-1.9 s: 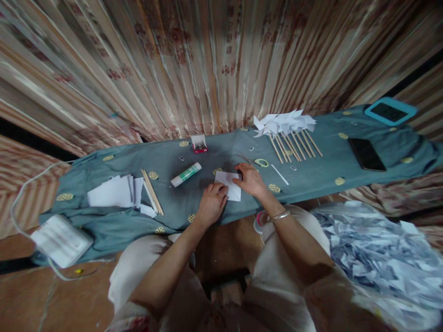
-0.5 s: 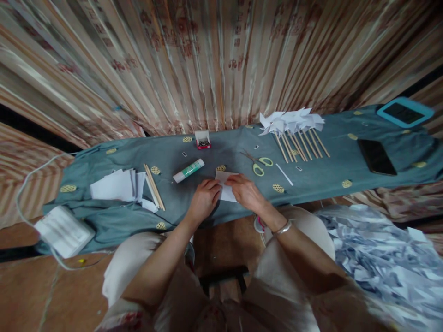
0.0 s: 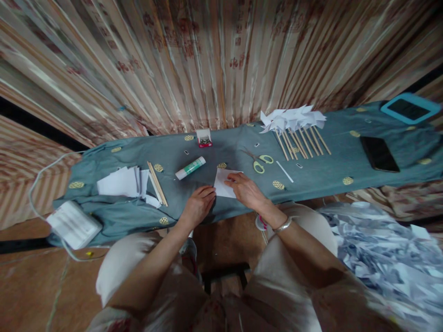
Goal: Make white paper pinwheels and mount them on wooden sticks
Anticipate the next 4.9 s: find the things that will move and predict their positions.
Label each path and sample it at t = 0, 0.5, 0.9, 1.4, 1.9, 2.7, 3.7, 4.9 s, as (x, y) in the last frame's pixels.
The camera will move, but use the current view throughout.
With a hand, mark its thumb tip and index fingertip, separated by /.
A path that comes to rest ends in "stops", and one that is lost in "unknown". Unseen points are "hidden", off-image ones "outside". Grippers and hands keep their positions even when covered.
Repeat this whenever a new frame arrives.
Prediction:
green and white glue stick: (191, 168) (192, 168) (200, 164) (229, 172) (243, 163) (243, 167) (237, 168) (230, 172)
white glue stick cap: (180, 174) (182, 173) (191, 175) (220, 186) (202, 176) (198, 177) stops
left hand: (215, 197)/(219, 195) (189, 176)/(185, 165) (198, 174)/(198, 172) (224, 180)/(227, 187) (205, 179)/(209, 169) (234, 204)/(236, 188) stops
right hand: (233, 186)/(223, 186) (233, 179)/(225, 172) (226, 176)/(221, 170) (226, 173)/(226, 178) (241, 160)/(239, 167) (231, 177)/(237, 177) (228, 179)/(235, 180) (223, 181)/(229, 178)

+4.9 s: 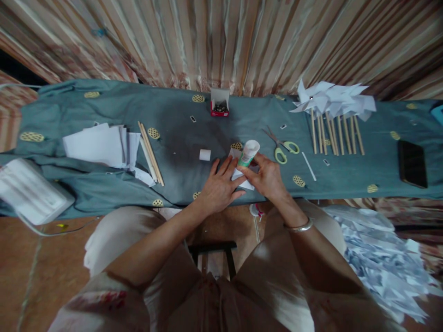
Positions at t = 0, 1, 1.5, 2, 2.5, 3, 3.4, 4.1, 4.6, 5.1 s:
green and white glue stick: (247, 155) (249, 162) (254, 163) (257, 161) (254, 159) (251, 158) (250, 160) (251, 165) (254, 164) (256, 161)
right hand: (237, 166)/(243, 163) (240, 172)/(243, 165) (243, 174)/(247, 166) (246, 171)/(251, 166) (244, 167)/(250, 165) (240, 168)/(245, 163) (239, 171)/(244, 164) (240, 175)/(243, 166) (243, 175)/(248, 168) (245, 170)/(251, 168)

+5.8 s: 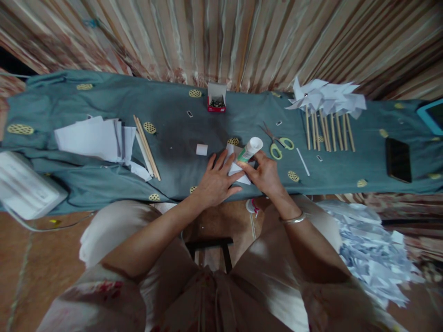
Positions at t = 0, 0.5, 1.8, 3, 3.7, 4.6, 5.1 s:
green and white glue stick: (249, 151) (245, 154) (258, 141) (238, 147) (193, 140) stops
white glue stick cap: (201, 149) (201, 149) (220, 151) (221, 151) (179, 147) stops
left hand: (240, 190)/(244, 172) (241, 190)/(243, 173) (224, 159)/(219, 147) (221, 159)/(219, 149) (186, 146)/(184, 139) (234, 179)/(234, 178) (236, 187)/(237, 187)
right hand: (238, 162)/(243, 160) (236, 164)/(241, 162) (257, 143)/(252, 143) (237, 147)/(234, 149) (252, 170)/(245, 167) (244, 186)/(242, 172) (246, 181)/(241, 183)

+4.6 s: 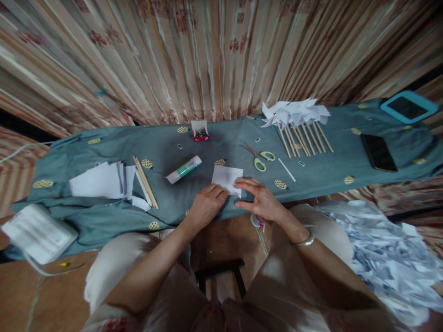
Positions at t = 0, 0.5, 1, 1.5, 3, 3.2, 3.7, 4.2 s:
left hand: (225, 197)/(226, 196) (228, 204)/(230, 203) (227, 206)/(233, 202) (227, 204)/(232, 202) (228, 203)/(231, 202) (228, 203)/(230, 202) (220, 195)/(223, 194) (227, 200)/(224, 198)
right hand: (237, 202)/(232, 189) (235, 197)/(232, 199) (233, 195)/(232, 197) (235, 198)/(232, 196) (232, 198)/(224, 194) (232, 198)/(224, 194) (242, 182)/(234, 175) (240, 189)/(231, 185)

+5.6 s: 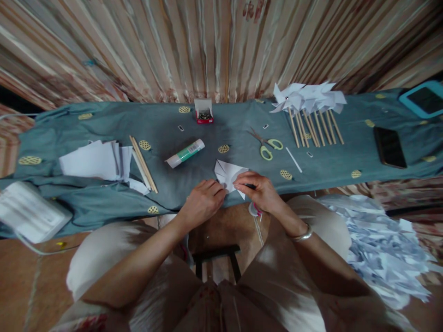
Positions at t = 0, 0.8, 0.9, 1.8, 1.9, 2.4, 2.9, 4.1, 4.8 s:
right hand: (235, 185)/(233, 189) (233, 184)/(232, 188) (233, 183)/(232, 187) (233, 183)/(233, 187) (234, 183)/(232, 187) (234, 184)/(230, 183) (235, 185)/(226, 182) (242, 184)/(231, 170) (246, 183)/(235, 174)

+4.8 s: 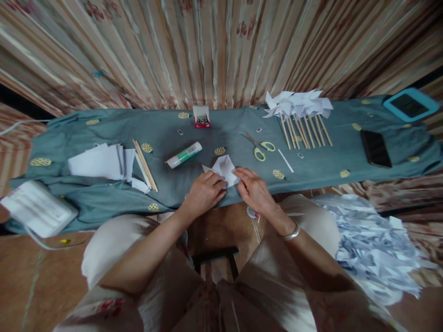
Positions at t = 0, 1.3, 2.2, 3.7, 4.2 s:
white paper square (pinwheel head): (224, 172) (229, 179) stops
right hand: (241, 182)/(230, 173) (232, 186)/(231, 189) (231, 185)/(231, 186) (236, 187)/(224, 184) (235, 189)/(224, 183)

